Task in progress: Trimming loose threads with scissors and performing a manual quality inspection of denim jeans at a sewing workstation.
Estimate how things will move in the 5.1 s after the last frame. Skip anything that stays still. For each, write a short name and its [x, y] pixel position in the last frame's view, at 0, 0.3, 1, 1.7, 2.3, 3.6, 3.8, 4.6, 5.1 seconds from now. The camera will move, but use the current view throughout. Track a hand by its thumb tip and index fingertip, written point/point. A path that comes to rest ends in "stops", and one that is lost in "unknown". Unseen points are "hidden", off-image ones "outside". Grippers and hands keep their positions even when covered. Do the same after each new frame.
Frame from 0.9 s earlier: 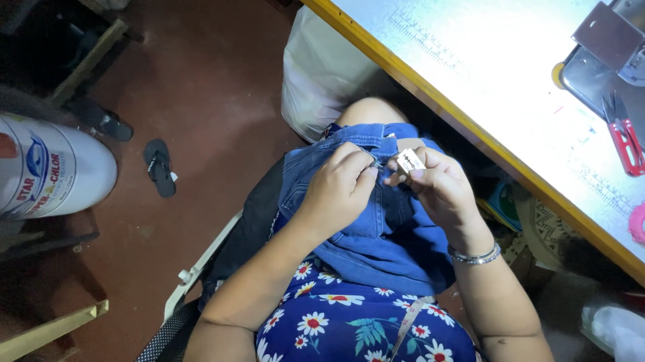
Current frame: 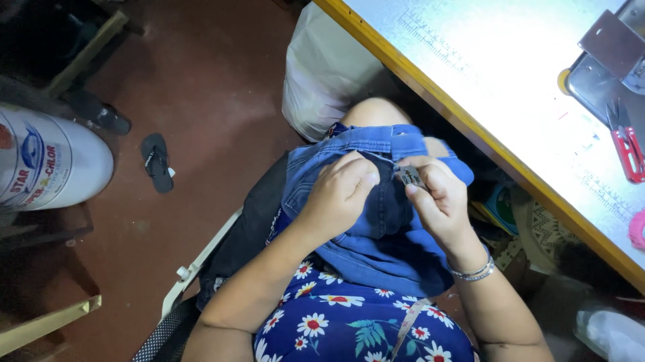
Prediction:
blue denim jeans: [378, 208] [382, 211] [377, 208] [374, 209] [373, 209] [367, 201] [368, 203] [373, 213] [374, 213]
metal razor blade: [410, 177] [413, 182] [400, 177] [386, 173] [389, 173] hidden hidden [395, 186] [394, 191]
left hand: [379, 174]/[379, 178] [387, 178]/[382, 164] [375, 168]/[374, 173] [371, 164]/[373, 176] [370, 165]/[376, 174] [367, 178]/[360, 159] [363, 182]/[358, 158] [368, 190]/[378, 166] [371, 194]/[372, 183]
right hand: [403, 183]/[416, 199] [404, 188]/[417, 203] [395, 183]/[408, 196] [387, 177]/[397, 190] [386, 181]/[400, 191] [367, 236]/[375, 236] [387, 232]/[398, 238] [396, 196]/[403, 200] [389, 218]/[397, 221]

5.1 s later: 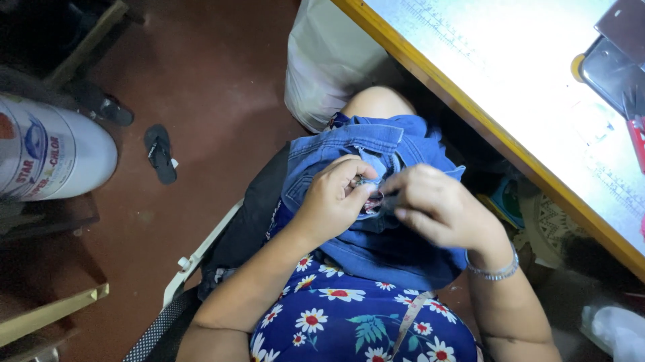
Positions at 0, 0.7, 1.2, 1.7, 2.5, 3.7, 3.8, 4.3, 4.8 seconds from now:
blue denim jeans: [375, 205] [379, 208] [380, 204] [379, 205] [381, 205] [386, 152] [388, 151] [374, 170] [372, 174]
metal razor blade: [395, 183] [394, 191] [387, 190] [384, 190] [385, 190] hidden hidden hidden [394, 182]
left hand: [372, 186]/[373, 174] [378, 192]/[388, 173] [376, 197]/[390, 178] [376, 196]/[390, 175] [377, 197]/[392, 175] [377, 131]/outside [394, 131]/[412, 6] [385, 209]/[374, 146] [360, 204]/[375, 167]
right hand: [389, 210]/[398, 214] [403, 202]/[410, 203] [397, 198]/[403, 202] [395, 197]/[402, 204] [395, 199]/[401, 205] [454, 249]/[446, 244] [392, 293]/[404, 284] [416, 226]/[409, 223] [397, 188]/[408, 199]

